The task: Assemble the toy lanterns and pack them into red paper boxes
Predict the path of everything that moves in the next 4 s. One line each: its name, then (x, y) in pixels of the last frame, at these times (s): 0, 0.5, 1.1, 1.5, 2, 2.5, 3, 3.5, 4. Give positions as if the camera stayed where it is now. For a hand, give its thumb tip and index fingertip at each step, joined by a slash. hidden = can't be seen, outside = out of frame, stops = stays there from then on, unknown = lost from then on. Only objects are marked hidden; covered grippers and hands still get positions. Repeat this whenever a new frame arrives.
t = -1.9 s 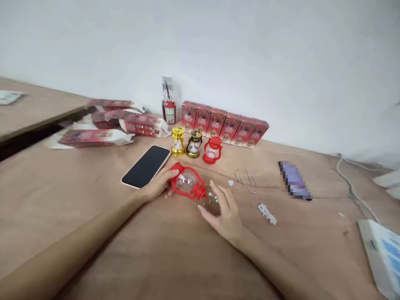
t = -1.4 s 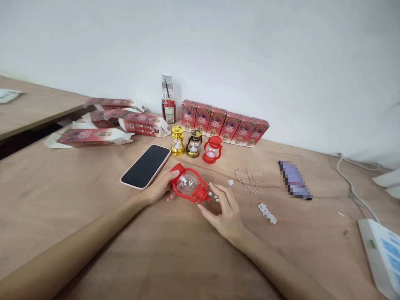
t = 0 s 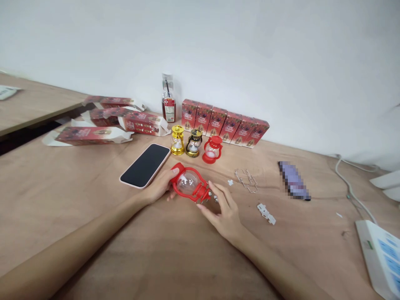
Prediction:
right hand: (202, 204)/(208, 182) (202, 204)/(209, 182) (204, 203)/(216, 180) (204, 202)/(215, 182) (204, 202)/(209, 182) stops

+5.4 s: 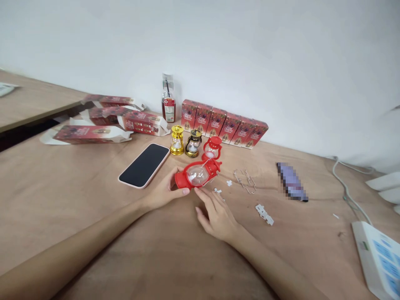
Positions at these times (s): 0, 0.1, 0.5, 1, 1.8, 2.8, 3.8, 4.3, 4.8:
red paper box: (87, 133) (87, 133) (87, 133) (87, 133) (89, 131) (147, 287) (173, 260) (166, 254) (160, 261)
left hand: (192, 189)/(189, 176) (193, 192)/(195, 172) (198, 194)/(198, 174) (195, 196)/(192, 176) (120, 139)/(115, 121) (162, 234)/(192, 231) (172, 253)/(170, 223) (168, 251)/(176, 233) (164, 250)/(173, 235)
right hand: (201, 208)/(194, 188) (200, 209)/(198, 185) (202, 206)/(199, 184) (202, 203)/(197, 189) (208, 198)/(202, 193) (198, 251)/(198, 233) (193, 238)/(187, 228) (187, 244)/(185, 227) (175, 261)/(184, 234)

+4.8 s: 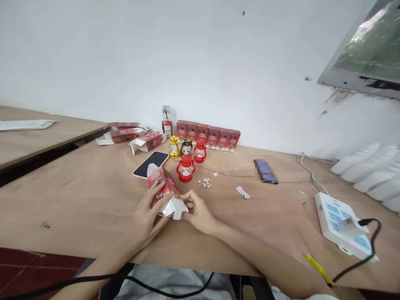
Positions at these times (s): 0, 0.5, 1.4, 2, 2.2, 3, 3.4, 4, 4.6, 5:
red paper box: (166, 190) (166, 188) (157, 198) (162, 192) (161, 192) (162, 193) (165, 194) (158, 200) (156, 206) (156, 206)
left hand: (167, 208)/(173, 192) (164, 208)/(169, 190) (163, 212)/(163, 204) (162, 209)/(175, 202) (160, 209)/(173, 204) (169, 214)/(172, 211) (170, 216)/(178, 208) (165, 213)/(174, 205) (163, 217)/(170, 208) (165, 222)/(170, 214)
right hand: (175, 217)/(181, 202) (177, 207)/(179, 202) (167, 231)/(170, 211) (176, 218)/(175, 197) (179, 211)/(174, 196) (172, 225)/(174, 207) (170, 222)/(177, 210) (174, 218)/(179, 213) (176, 219)/(174, 214) (172, 228)/(176, 213)

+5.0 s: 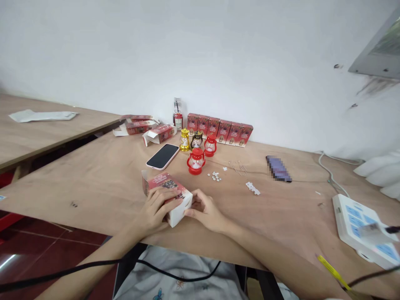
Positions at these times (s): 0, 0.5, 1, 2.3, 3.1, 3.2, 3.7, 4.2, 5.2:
red toy lantern: (196, 162) (196, 162) (196, 162) (196, 162) (206, 119) (222, 109) (213, 156) (206, 161) (209, 175)
red paper box: (168, 194) (194, 194) (203, 176) (205, 185) (203, 185) stops
left hand: (176, 210)/(181, 203) (192, 220)/(203, 228) (187, 160)/(193, 139) (210, 139)/(214, 142) (201, 120)/(203, 109) (207, 111)/(210, 93) (207, 143)/(213, 137) (208, 151)/(217, 147) (207, 175)/(210, 168)
right hand: (183, 216)/(186, 202) (204, 203)/(190, 187) (198, 196)/(217, 170) (206, 195)/(206, 188) (203, 195)/(199, 188) stops

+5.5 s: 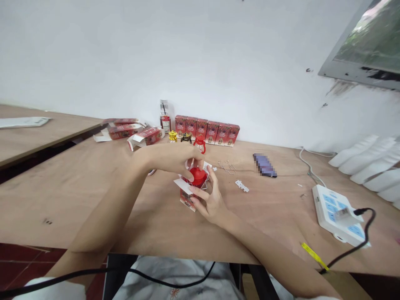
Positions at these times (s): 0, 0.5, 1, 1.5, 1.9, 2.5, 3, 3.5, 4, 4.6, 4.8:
red toy lantern: (198, 178) (196, 178) (198, 172) (201, 170) (199, 172) (199, 169) (196, 171) (196, 172) (196, 172) (200, 177) (201, 176)
left hand: (195, 176)/(194, 174) (199, 167)/(196, 168) (199, 171)/(201, 168) (203, 170)/(205, 164) (201, 168)/(199, 165) (202, 163)/(205, 160) (200, 167)/(205, 165) (201, 179)/(207, 168) (200, 180)/(207, 165) (198, 181)/(203, 173) (197, 182)/(200, 177)
right hand: (192, 198)/(187, 189) (193, 197)/(188, 187) (193, 198)/(198, 183) (196, 196)/(203, 178) (199, 193)/(200, 187) (198, 191)/(197, 182) (197, 196)/(189, 190) stops

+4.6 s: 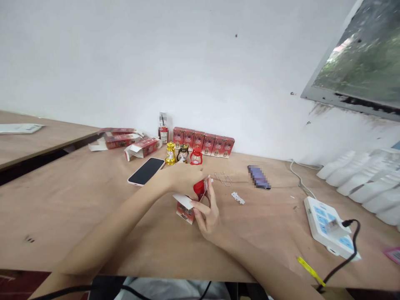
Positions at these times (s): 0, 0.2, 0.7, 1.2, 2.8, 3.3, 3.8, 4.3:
red paper box: (189, 206) (189, 205) (192, 201) (190, 206) (191, 207) (213, 179) (241, 153) (236, 150)
left hand: (196, 193)/(201, 184) (195, 193)/(198, 189) (194, 204)/(210, 180) (191, 187)/(196, 186) (214, 192)/(217, 188) (217, 173)/(221, 161) (178, 175)/(180, 166) (183, 182)/(186, 170)
right hand: (196, 208)/(189, 202) (196, 207)/(190, 202) (197, 207)/(213, 183) (192, 210)/(199, 190) (186, 210)/(203, 186) (207, 192)/(220, 173) (238, 148)/(241, 147) (223, 151)/(233, 143)

